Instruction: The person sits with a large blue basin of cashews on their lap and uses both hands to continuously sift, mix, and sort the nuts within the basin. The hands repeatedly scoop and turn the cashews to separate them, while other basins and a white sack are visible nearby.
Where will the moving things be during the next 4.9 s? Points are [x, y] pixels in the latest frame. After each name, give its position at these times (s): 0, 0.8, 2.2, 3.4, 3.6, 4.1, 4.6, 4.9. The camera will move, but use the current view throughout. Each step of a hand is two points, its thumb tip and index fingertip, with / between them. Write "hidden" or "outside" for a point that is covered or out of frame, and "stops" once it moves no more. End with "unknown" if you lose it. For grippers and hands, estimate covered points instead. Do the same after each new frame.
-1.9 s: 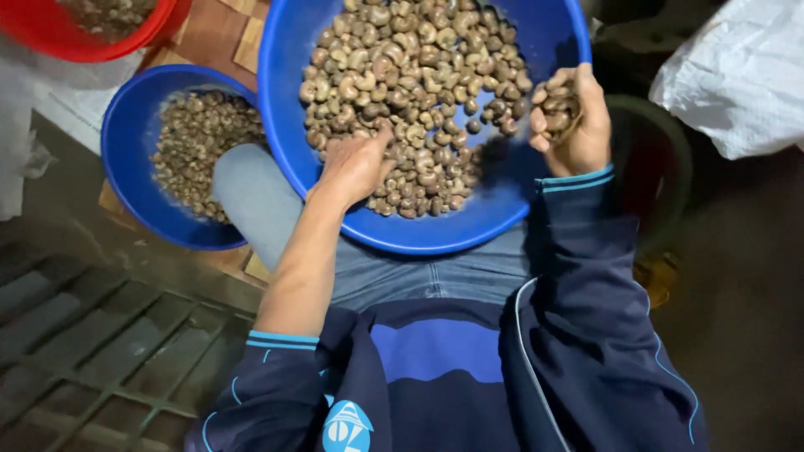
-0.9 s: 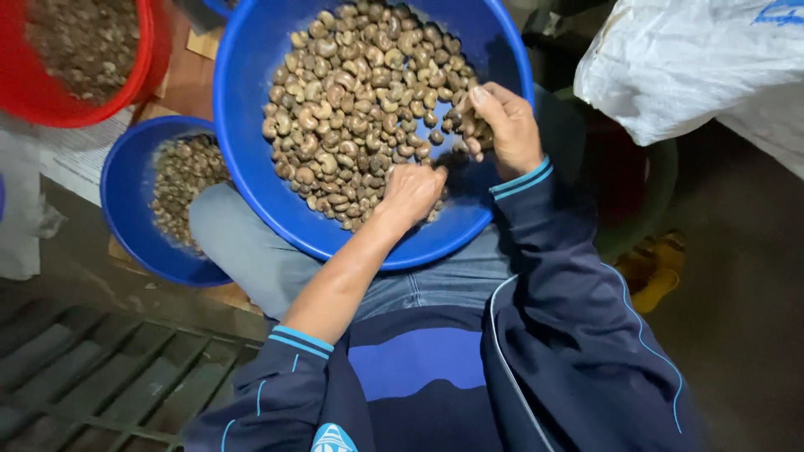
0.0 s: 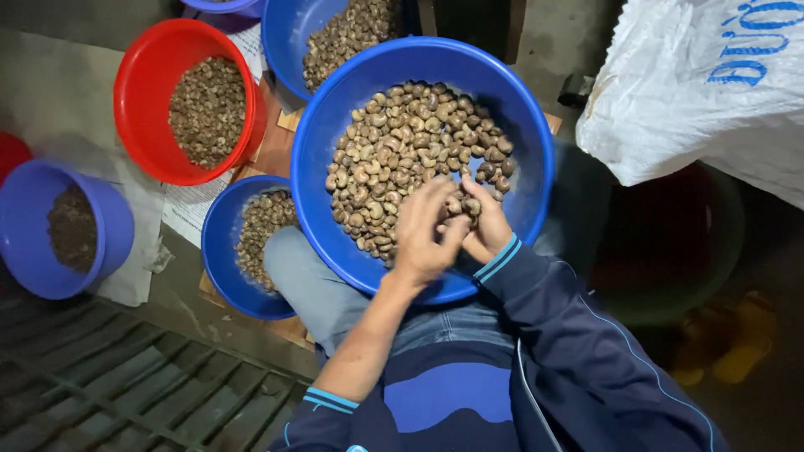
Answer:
pile of raw cashew nuts: [415, 163] [432, 174] [416, 169] stops
left hand: [467, 215]/[454, 185] [453, 132]/[435, 95] [480, 186]/[484, 152] [480, 189]/[480, 167] [489, 201]/[496, 185] [498, 189]/[493, 184] [416, 148]/[426, 159] [416, 164]/[425, 164]
right hand: [466, 175]/[450, 193] [670, 220]/[667, 211] [595, 165]/[643, 143] [553, 162]/[580, 156] [556, 166]/[574, 154] [556, 166]/[571, 156] [491, 189]/[490, 180] [497, 189]/[498, 185]

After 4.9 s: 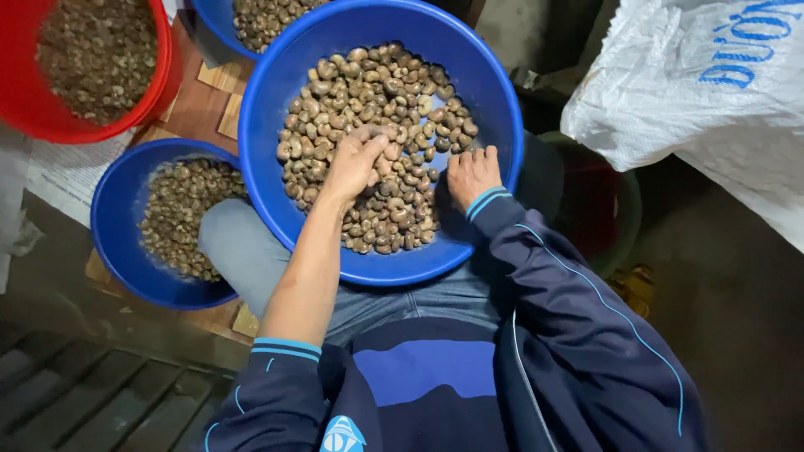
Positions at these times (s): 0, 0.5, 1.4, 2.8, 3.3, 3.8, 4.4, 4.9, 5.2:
handful of cashew nuts: hidden hidden hidden [479, 6] hidden hidden hidden [453, 129] [492, 102]
left hand: [384, 135]/[391, 136] [408, 155]/[411, 166] [398, 147]/[399, 151] [528, 345]/[522, 342] [432, 222]/[433, 217] [374, 172]/[376, 159] stops
right hand: [458, 167]/[459, 164] [440, 169]/[448, 158] [428, 153]/[440, 147] outside [461, 148]/[464, 142] [460, 133]/[453, 102] [459, 118]/[456, 106] [444, 101]/[443, 116] [513, 72]/[489, 78]

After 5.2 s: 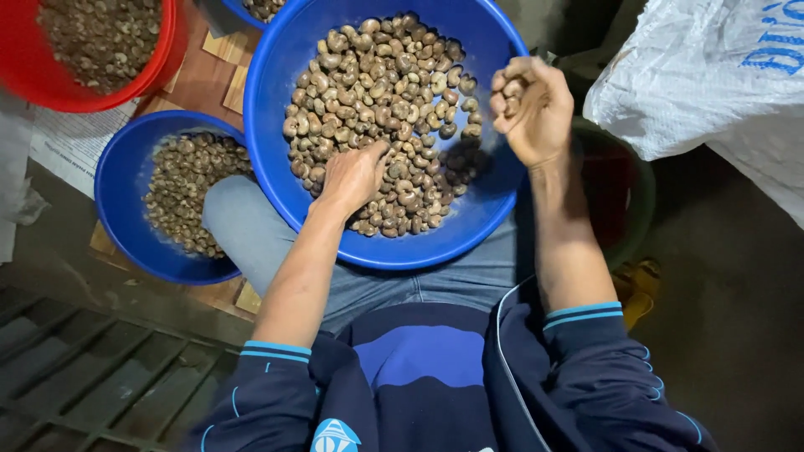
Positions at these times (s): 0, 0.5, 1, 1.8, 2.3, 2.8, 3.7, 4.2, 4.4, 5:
handful of cashew nuts: [514, 95] [478, 117] [453, 132] [468, 110] [474, 101] hidden hidden hidden hidden hidden
left hand: [377, 164]/[381, 154] [381, 164]/[381, 163] [385, 165]/[386, 163] [383, 167]/[384, 161] [385, 164]/[388, 145] [388, 178]/[398, 165] [383, 158]/[383, 154] [382, 171]/[379, 164] [379, 179]/[378, 173] [386, 177]/[381, 167]
right hand: [539, 64]/[512, 69] [428, 143]/[434, 138] [445, 117]/[446, 125] [452, 106]/[467, 104] [479, 61]/[467, 81] [448, 164]/[436, 148] [421, 166]/[397, 138] [429, 194]/[423, 185] [464, 172]/[461, 165] [456, 157]/[458, 148]

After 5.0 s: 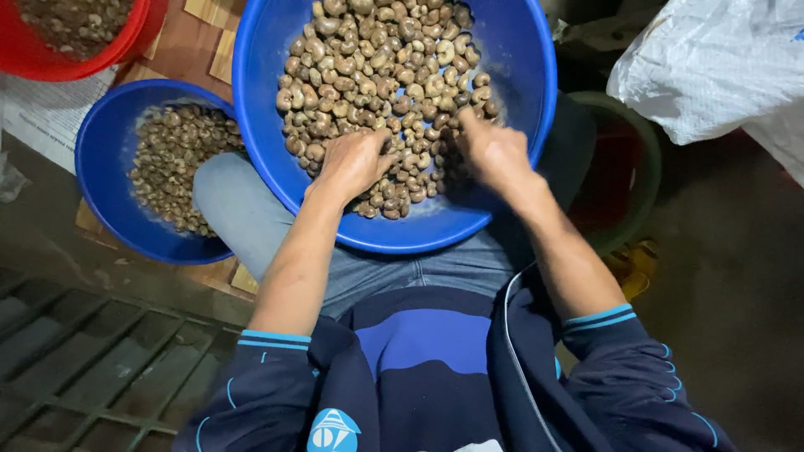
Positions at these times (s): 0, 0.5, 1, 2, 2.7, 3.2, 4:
handful of cashew nuts: hidden hidden [497, 129] hidden [527, 132] [472, 158] [404, 190]
left hand: [389, 159]/[383, 148] [398, 126]/[387, 120] [407, 159]/[413, 154] [382, 114]/[388, 120] [370, 170]/[368, 145] [380, 156]/[373, 158] [382, 133]/[382, 139]
right hand: [464, 139]/[466, 130] [459, 135]/[473, 142] [490, 107]/[480, 115] [437, 192]/[444, 182] [541, 103]/[521, 112] [460, 181]/[474, 180] [392, 185]/[390, 196]

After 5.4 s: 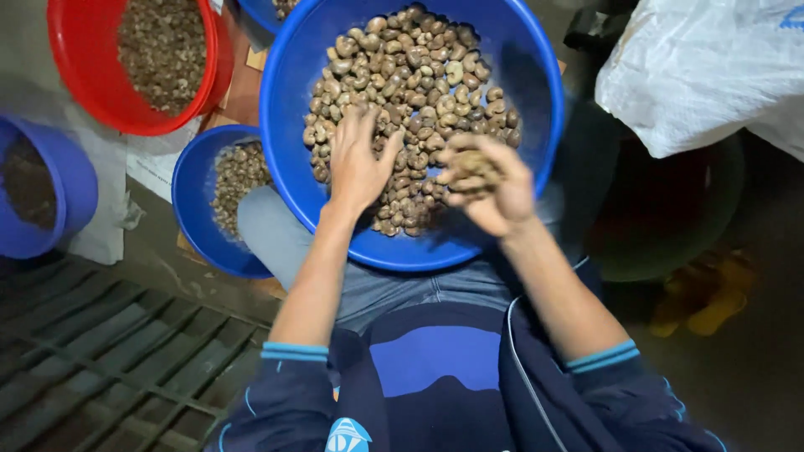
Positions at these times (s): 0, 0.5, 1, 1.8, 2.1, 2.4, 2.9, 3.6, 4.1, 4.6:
pile of raw cashew nuts: [410, 113] [406, 116] [394, 112] [396, 127] [397, 122] [394, 124] [395, 126] [395, 123] [383, 127] [390, 128]
handful of cashew nuts: hidden hidden hidden hidden hidden hidden hidden hidden [445, 121] [483, 119]
left hand: [397, 132]/[377, 110] [485, 134]/[469, 89] [451, 220]/[461, 205] [351, 138]/[355, 116] [356, 127]/[359, 111] [358, 119]/[364, 109] [373, 110]/[374, 105] [376, 112]/[375, 105] [334, 92]/[344, 90] [383, 146]/[378, 144]
right hand: [484, 130]/[454, 137] [685, 167]/[682, 143] [591, 190]/[621, 171] [536, 141]/[574, 109] [380, 187]/[377, 136] [432, 167]/[462, 112] [416, 179]/[401, 156] [414, 160]/[418, 150] [428, 125]/[437, 115] [492, 81]/[482, 99]

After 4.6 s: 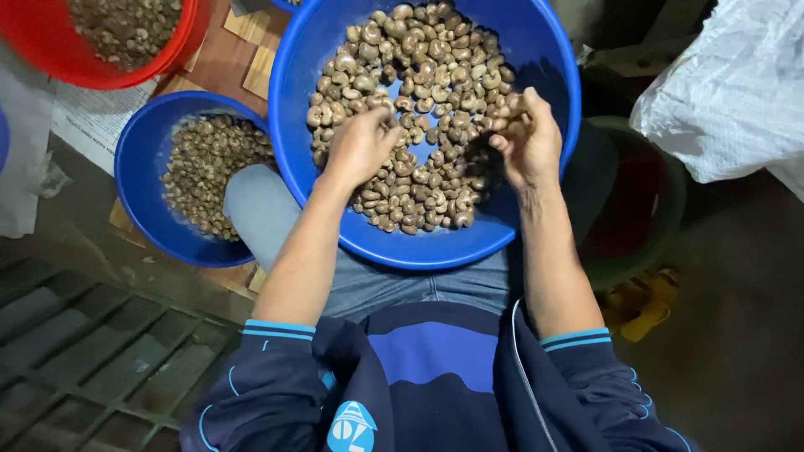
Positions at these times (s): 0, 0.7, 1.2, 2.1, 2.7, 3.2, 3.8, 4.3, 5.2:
handful of cashew nuts: [513, 121] [499, 112] [489, 106] hidden hidden hidden hidden hidden [467, 138]
left hand: [400, 134]/[394, 131] [405, 109]/[402, 116] [397, 90]/[403, 97] [421, 137]/[412, 130] [385, 88]/[380, 78] [384, 86]/[373, 74] [371, 122]/[374, 118] [383, 152]/[387, 130] [380, 149]/[386, 141]
right hand: [531, 85]/[514, 101] [445, 119]/[446, 108] [484, 82]/[477, 78] [457, 148]/[460, 136] [459, 158]/[462, 144] [435, 166]/[436, 151] [467, 140]/[478, 132] [445, 117]/[452, 106] [463, 125]/[453, 97]

